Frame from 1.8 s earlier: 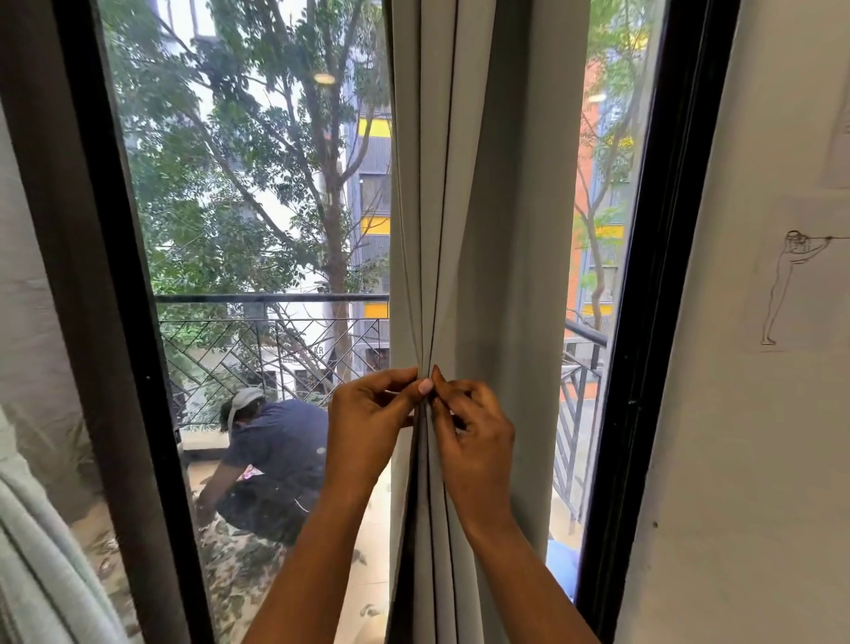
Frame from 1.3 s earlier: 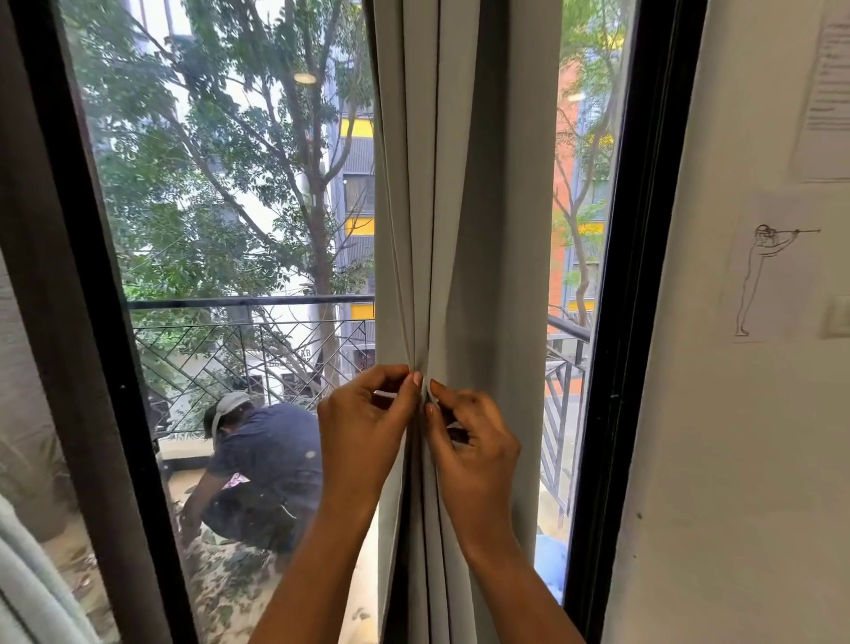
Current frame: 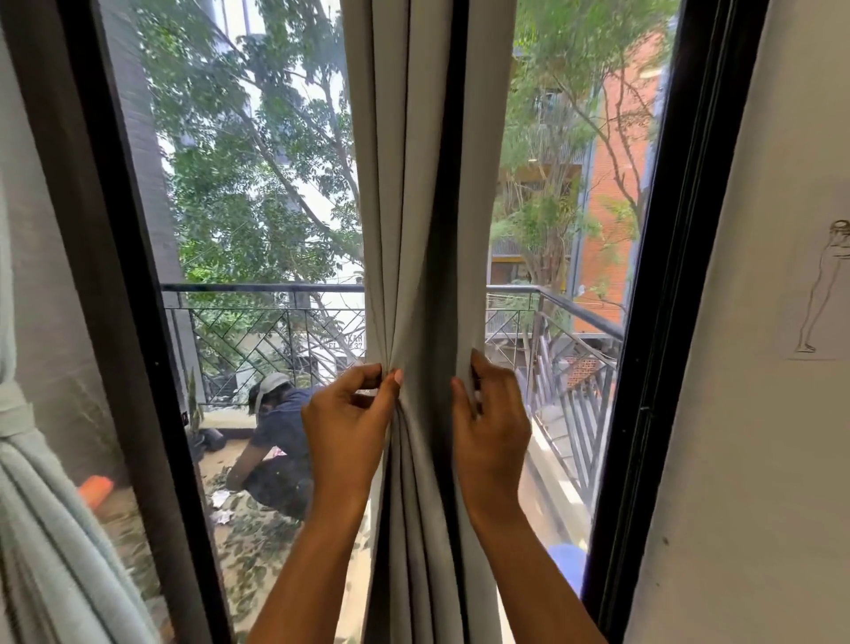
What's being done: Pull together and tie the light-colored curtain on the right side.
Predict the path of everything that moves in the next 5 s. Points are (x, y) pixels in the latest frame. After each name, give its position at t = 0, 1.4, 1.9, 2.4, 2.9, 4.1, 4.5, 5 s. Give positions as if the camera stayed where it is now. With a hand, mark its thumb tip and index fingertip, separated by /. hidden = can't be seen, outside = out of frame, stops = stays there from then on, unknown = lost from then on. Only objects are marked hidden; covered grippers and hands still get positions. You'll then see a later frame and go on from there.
light grey curtain: (422, 319) (394, 333) (416, 341) (402, 357) (390, 367) (401, 387) (392, 386) (392, 388)
left hand: (396, 370)/(392, 368) (374, 395)/(370, 379) (376, 431)/(371, 408) (392, 456)/(389, 441) (386, 469)/(381, 444) (390, 468)/(385, 456) (395, 469)/(389, 458) (377, 486)/(383, 467)
right hand: (457, 378)/(469, 353) (431, 420)/(407, 390) (460, 393)/(469, 383) (414, 454)/(419, 425) (388, 471)/(396, 429) (418, 475)/(431, 462) (405, 473)/(408, 454) (387, 478)/(403, 457)

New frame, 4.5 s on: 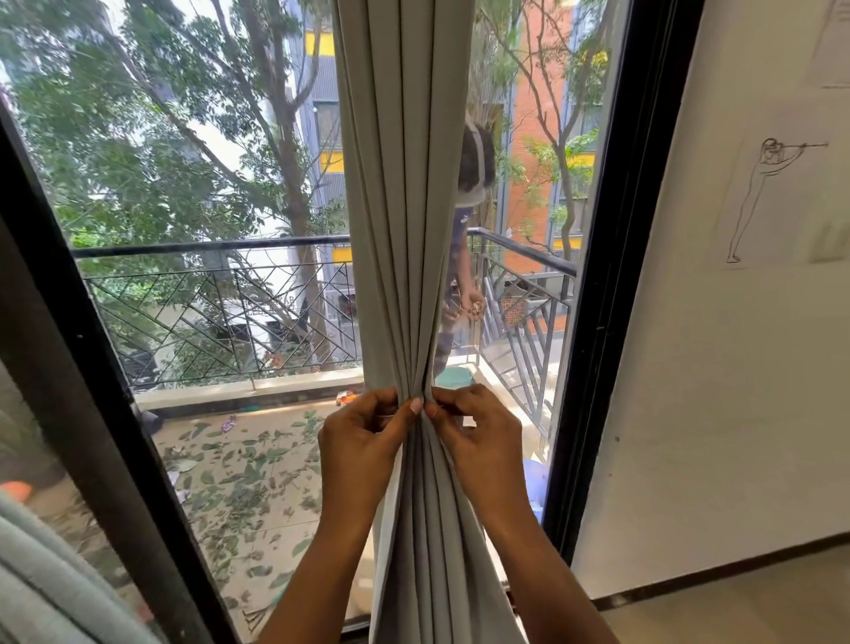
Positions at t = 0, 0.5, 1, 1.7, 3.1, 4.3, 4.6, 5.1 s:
light grey curtain: (402, 319) (400, 322) (407, 307) (410, 312) (451, 316) (420, 332) (424, 327) (429, 326)
left hand: (417, 402)/(413, 391) (396, 423)/(402, 402) (352, 362)/(339, 330) (387, 432)/(380, 427) (388, 384)/(359, 358) (400, 428)/(397, 421) (414, 434)/(414, 417) (426, 436)/(426, 421)
right hand: (427, 405)/(426, 386) (408, 412)/(420, 390) (418, 399)/(433, 402) (428, 409)/(445, 418) (479, 414)/(481, 406) (436, 424)/(447, 410) (433, 430)/(441, 416) (439, 434)/(456, 418)

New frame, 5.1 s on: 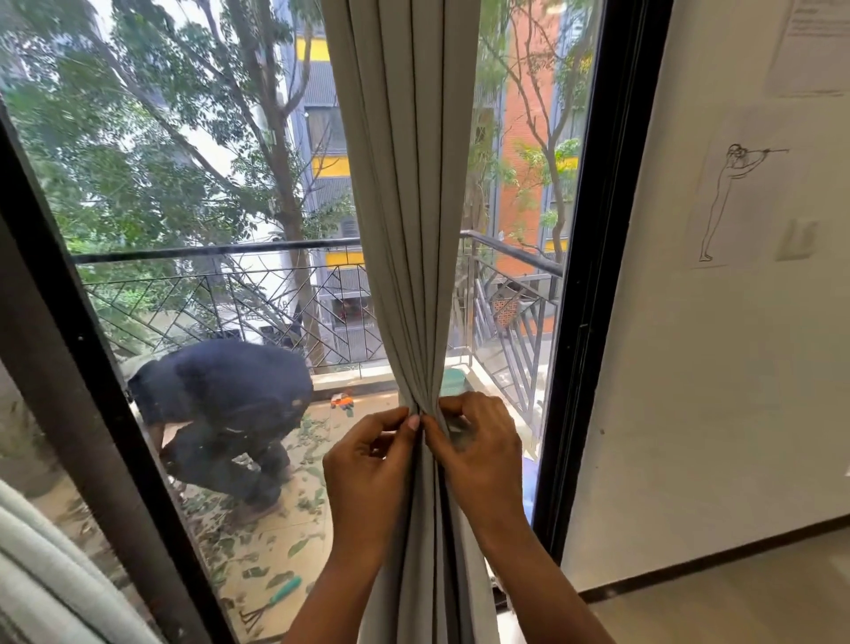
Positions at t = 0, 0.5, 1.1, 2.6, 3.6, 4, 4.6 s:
light grey curtain: (414, 319) (400, 299) (407, 285) (456, 278) (428, 290) (434, 295) (441, 299)
left hand: (413, 420)/(412, 405) (413, 396)/(401, 395) (416, 387)/(398, 390) (436, 394)/(425, 392) (407, 411)/(408, 407) (423, 408)/(424, 402) (439, 416)/(439, 405)
right hand: (424, 417)/(439, 402) (445, 421)/(420, 382) (423, 421)/(413, 383) (482, 388)/(486, 378) (418, 385)/(441, 387) (435, 417)/(439, 386) (470, 409)/(450, 390)

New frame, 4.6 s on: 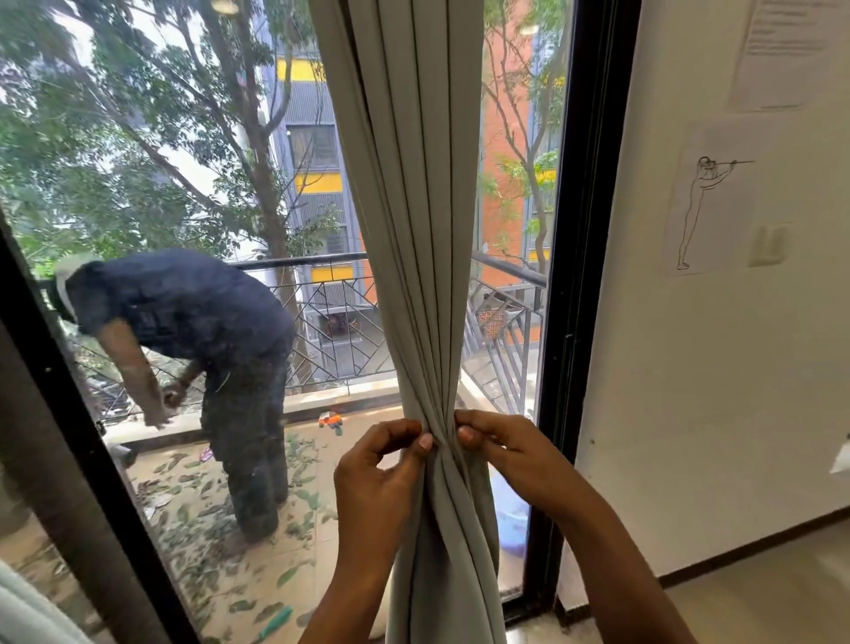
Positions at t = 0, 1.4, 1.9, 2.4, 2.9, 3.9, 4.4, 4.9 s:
light grey curtain: (424, 319) (417, 301) (408, 298) (418, 306) (418, 305) (422, 306) (417, 307) (399, 313)
grey fabric tieback strap: hidden (497, 443) (475, 427) (446, 398) (406, 468) (377, 447) (436, 465) (467, 382)
left hand: (425, 439)/(425, 429) (427, 402)/(423, 400) (431, 396)/(434, 387) (447, 391)/(430, 388) (449, 392)/(433, 370) (402, 425)/(393, 434) (427, 396)/(431, 406) (441, 429)/(401, 382)
right hand: (457, 431)/(436, 413) (443, 430)/(459, 423) (448, 377)/(462, 365) (430, 420)/(434, 389) (430, 414)/(448, 386) (429, 412)/(449, 390) (448, 424)/(453, 387) (452, 378)/(445, 382)

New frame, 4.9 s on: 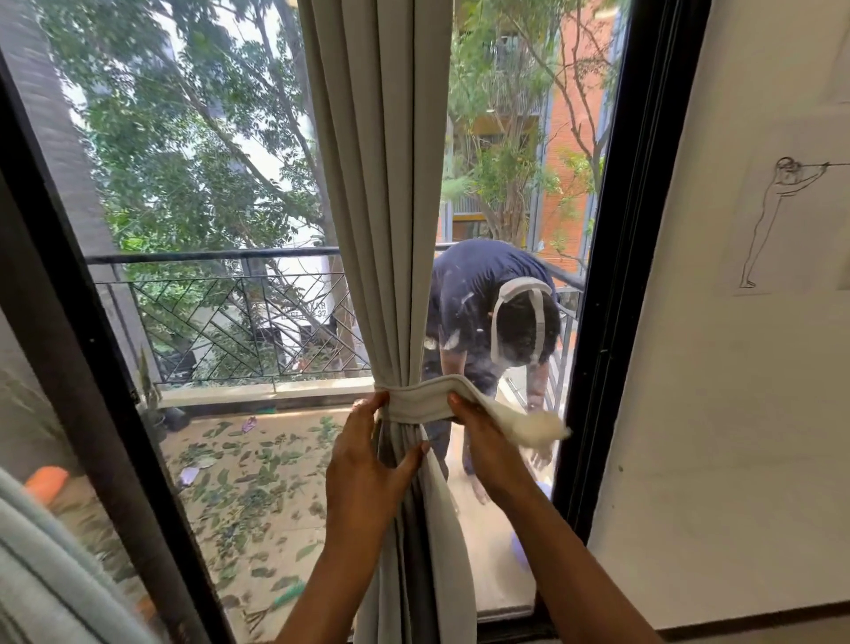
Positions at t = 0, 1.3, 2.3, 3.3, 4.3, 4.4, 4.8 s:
light grey curtain: (393, 319) (410, 317) (412, 295) (415, 287) (408, 290) (415, 294) (416, 302)
grey fabric tieback strap: (458, 398) (424, 389) (422, 400) (411, 408) (389, 390) (400, 388) (423, 367)
left hand: (426, 445)/(389, 391) (438, 412)/(420, 385) (408, 420)/(397, 388) (394, 394)/(391, 381) (444, 435)/(364, 383) (417, 421)/(383, 374) (373, 413)/(385, 364)
right hand: (441, 392)/(437, 395) (440, 367)/(436, 361) (424, 394)/(425, 384) (413, 418)/(434, 377) (388, 390)/(407, 393) (402, 382)/(413, 389) (449, 371)/(456, 383)

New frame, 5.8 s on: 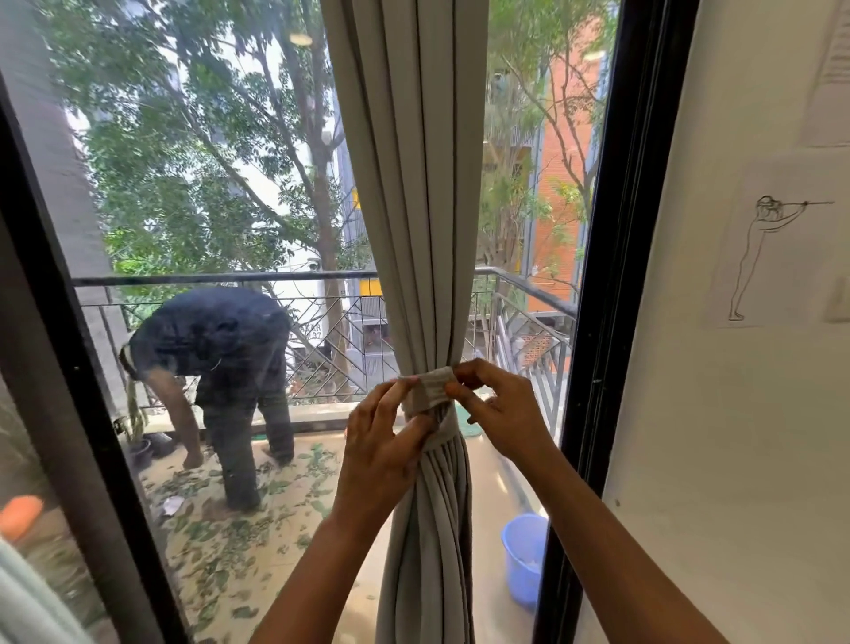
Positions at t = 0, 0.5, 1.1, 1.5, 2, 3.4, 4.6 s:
light grey curtain: (428, 319) (439, 312) (439, 318) (426, 324) (407, 340) (425, 388) (402, 427)
grey fabric tieback strap: (433, 394) (453, 407) (450, 420) (429, 429) (413, 429) (428, 443) (428, 443)
left hand: (423, 423)/(428, 403) (438, 409)/(449, 396) (428, 419)/(433, 406) (414, 413)/(412, 411) (401, 415)/(402, 412) (419, 390)/(401, 375) (404, 495)/(380, 464)
right hand: (449, 383)/(446, 378) (456, 393)/(456, 384) (458, 399)/(458, 396) (437, 427)/(444, 412) (408, 454)/(410, 442) (430, 508)/(435, 526) (415, 504)/(428, 482)

